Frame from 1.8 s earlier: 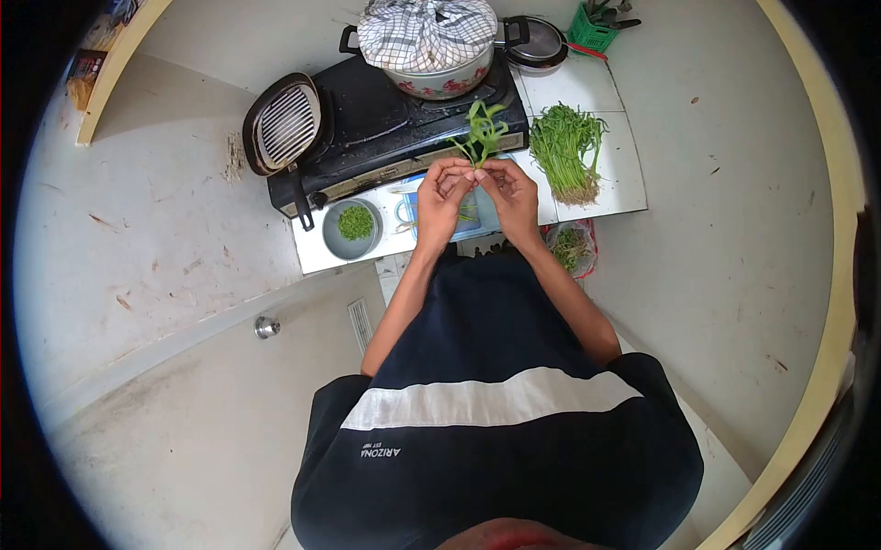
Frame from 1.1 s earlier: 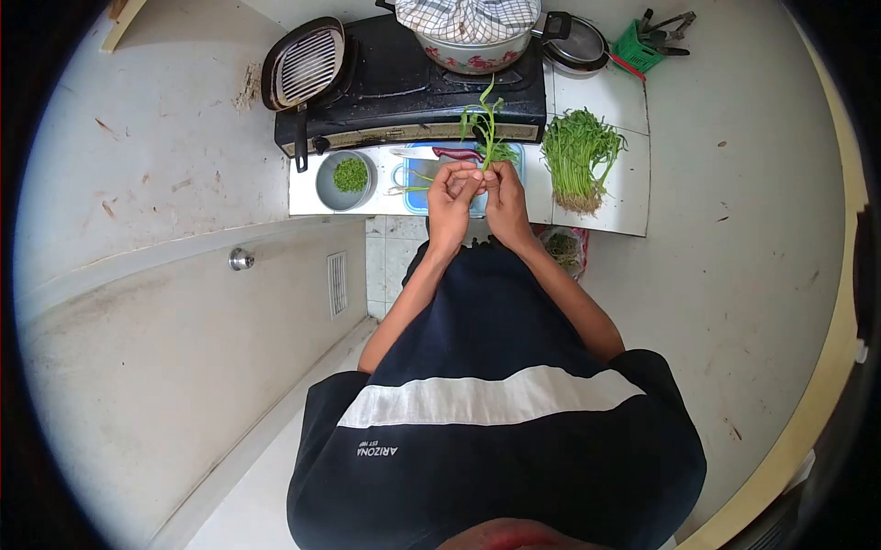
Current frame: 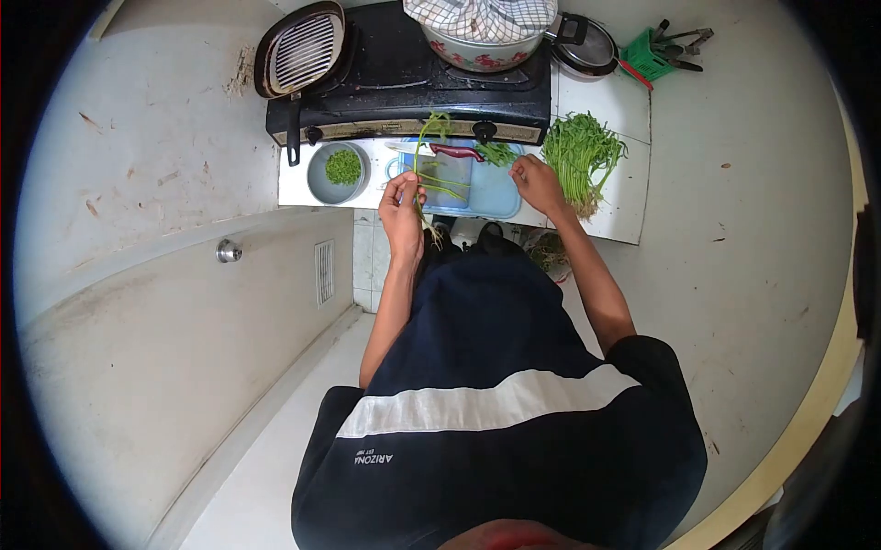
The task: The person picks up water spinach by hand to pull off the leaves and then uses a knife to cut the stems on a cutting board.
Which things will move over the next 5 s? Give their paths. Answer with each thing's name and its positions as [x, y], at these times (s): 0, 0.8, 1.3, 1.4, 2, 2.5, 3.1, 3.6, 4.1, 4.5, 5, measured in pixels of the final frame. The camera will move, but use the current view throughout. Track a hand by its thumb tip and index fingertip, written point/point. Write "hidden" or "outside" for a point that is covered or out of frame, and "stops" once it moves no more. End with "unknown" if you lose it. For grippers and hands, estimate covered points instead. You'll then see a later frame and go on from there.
water spinach stalk with root: [416, 179] [431, 131] [465, 156] [473, 164] [439, 145] [403, 135] [427, 134] [466, 151] [472, 158] [446, 139] [420, 134]
left hand: [412, 177]/[414, 175] [424, 137]/[430, 131] [454, 158]/[461, 155] [461, 166]/[468, 163] [436, 147]/[445, 144] [397, 138]/[407, 133] [418, 139]/[424, 137] [457, 162]/[458, 155] [462, 167]/[466, 161] [444, 142]/[450, 143] [416, 125]/[425, 128]
right hand: [513, 172]/[517, 170] [465, 162]/[463, 155] [462, 165]/[464, 165] [470, 172]/[470, 172] [492, 188]/[496, 190] [506, 168]/[510, 161] [455, 144]/[458, 142] [465, 155]/[470, 155] [473, 158]/[478, 162] [477, 166]/[485, 169] [502, 164]/[501, 162]

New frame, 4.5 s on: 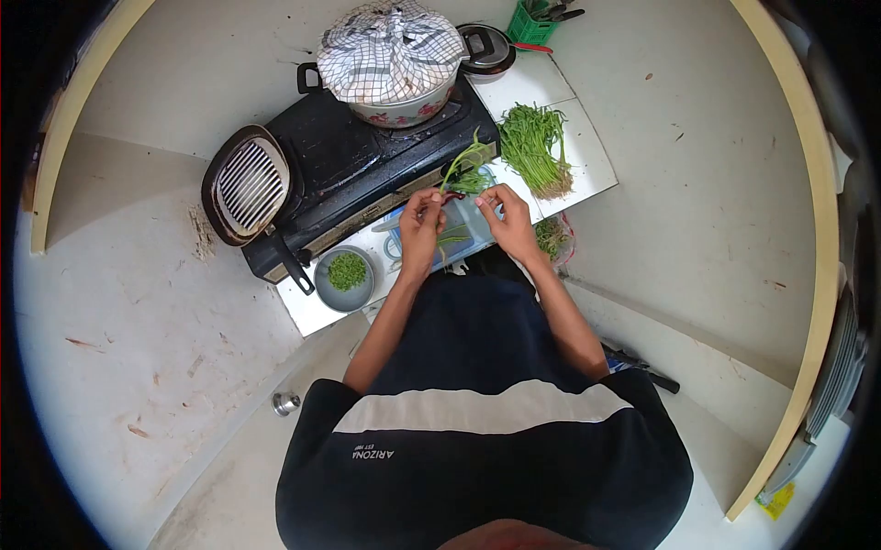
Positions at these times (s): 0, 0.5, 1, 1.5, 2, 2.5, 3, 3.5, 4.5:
water spinach stalk with root: [440, 195] [417, 203] [417, 205] [452, 200] [464, 199] [451, 197] [412, 196] [422, 214] [452, 205]
left hand: [441, 198]/[445, 196] [410, 196]/[418, 195] [412, 201]/[419, 198] [448, 194]/[454, 197] [460, 197]/[465, 202] [449, 197]/[452, 199] [412, 200]/[415, 190] [422, 222]/[424, 213] [449, 216]/[449, 207]
right hand: [479, 202]/[485, 201] [483, 189]/[480, 188] [468, 182]/[470, 175] [456, 194]/[456, 188] [467, 196]/[471, 195] [481, 200]/[484, 198] [492, 195]/[492, 189] [490, 185]/[489, 177] [469, 187]/[465, 186]

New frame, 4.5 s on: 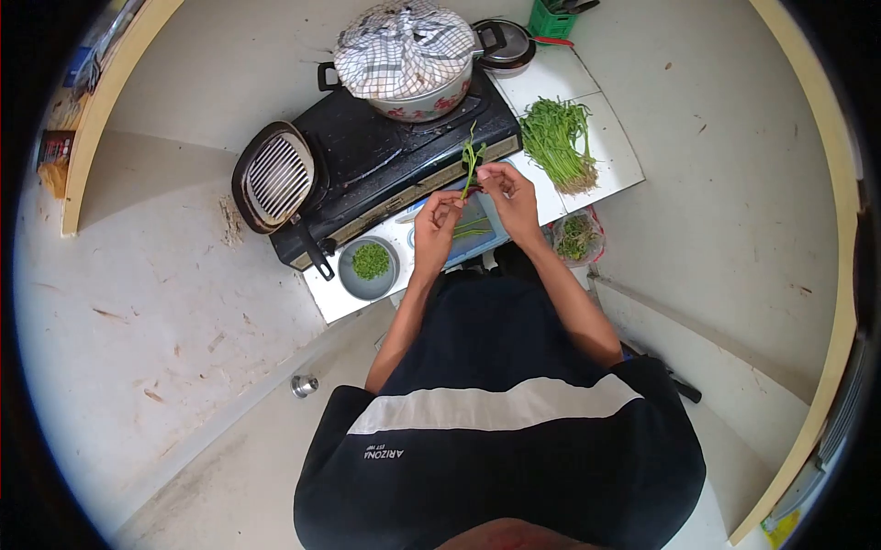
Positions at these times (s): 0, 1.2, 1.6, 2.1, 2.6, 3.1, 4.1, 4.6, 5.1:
water spinach stalk with root: [464, 195] [483, 211] [487, 212] [488, 207] [444, 193] [448, 196] [464, 179] [475, 178] [478, 186]
left hand: [461, 206]/[462, 198] [477, 217]/[482, 212] [481, 216]/[484, 212] [485, 208]/[488, 205] [445, 195]/[448, 187] [448, 199]/[446, 192] [470, 185]/[465, 179] [477, 182]/[473, 177] [480, 191]/[477, 186]
right hand: [480, 177]/[477, 176] [491, 205]/[490, 204] [490, 209]/[491, 210] [494, 200]/[490, 199] [527, 195]/[526, 192] [510, 177]/[506, 175] [471, 168]/[473, 162] [480, 168]/[485, 164] [488, 179]/[491, 176]

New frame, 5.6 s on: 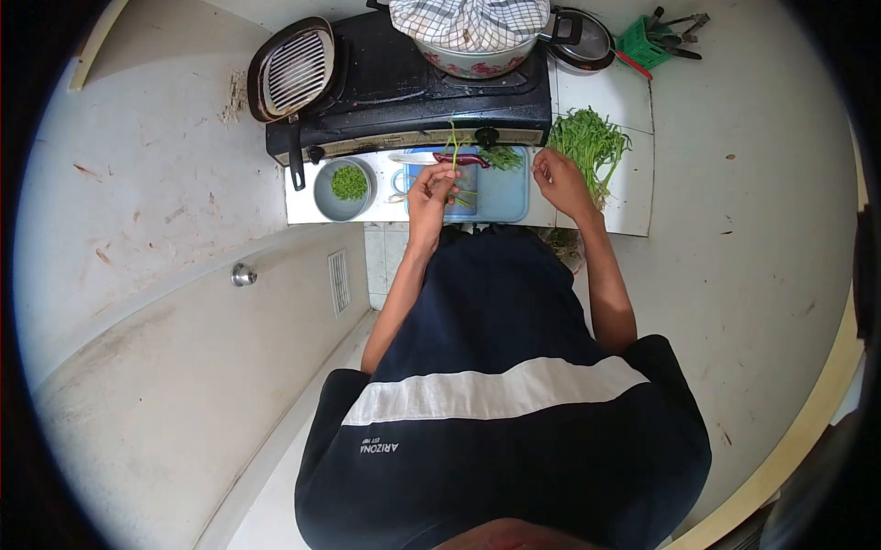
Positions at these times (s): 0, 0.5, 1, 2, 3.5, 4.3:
water spinach stalk with root: [453, 170] [447, 174] [461, 175] [483, 182] [445, 180] [431, 181]
left hand: [454, 174]/[456, 168] [446, 182]/[448, 176] [455, 185]/[457, 179] [478, 189]/[479, 181] [443, 186]/[445, 180] [431, 186]/[434, 179]
right hand: [537, 170]/[541, 166] [510, 167]/[509, 164] [485, 171]/[478, 173] [499, 172]/[497, 173] [517, 176]/[520, 174] [490, 178]/[497, 177]

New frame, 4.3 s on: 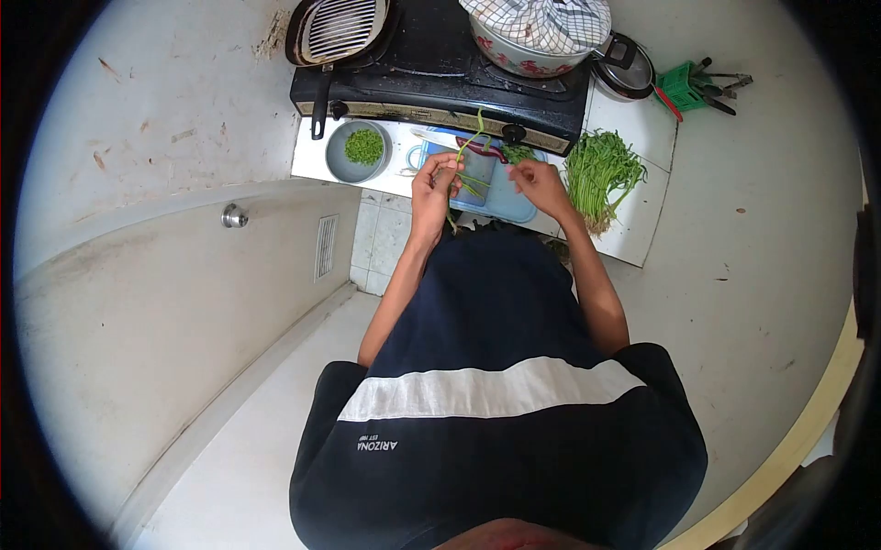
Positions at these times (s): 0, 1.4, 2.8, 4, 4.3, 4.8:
water spinach stalk with root: [457, 159] [498, 155] [466, 159] [451, 162] [471, 157] [500, 160]
left hand: [456, 164]/[460, 159] [497, 153]/[504, 151] [467, 154]/[469, 151] [449, 158]/[453, 154] [470, 157]/[473, 154] [504, 164]/[502, 155]
right hand: [511, 172]/[517, 174] [508, 150]/[512, 146] [516, 171]/[515, 167] [521, 159]/[524, 155] [493, 154]/[490, 150] [511, 162]/[512, 155]

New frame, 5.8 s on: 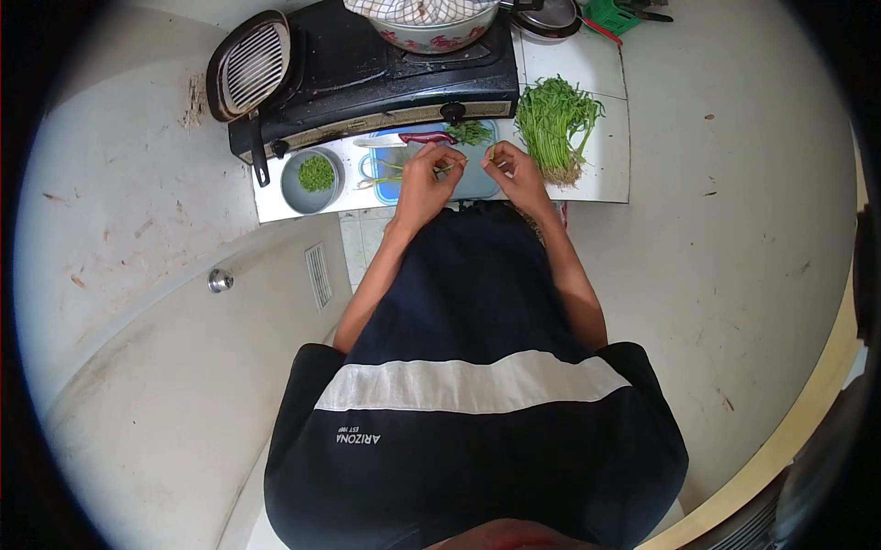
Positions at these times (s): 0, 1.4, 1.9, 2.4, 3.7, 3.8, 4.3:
water spinach stalk with root: [446, 169] [427, 173] [415, 173] [395, 167] [405, 169] stops
left hand: [463, 167]/[463, 160] [439, 175]/[434, 164] [390, 180]/[392, 173] [362, 161]/[366, 157] [367, 196]/[363, 189] stops
right hand: [483, 165]/[485, 162] [444, 175]/[443, 167] [462, 168]/[461, 162] [451, 170]/[453, 165] [447, 196]/[450, 188] stops

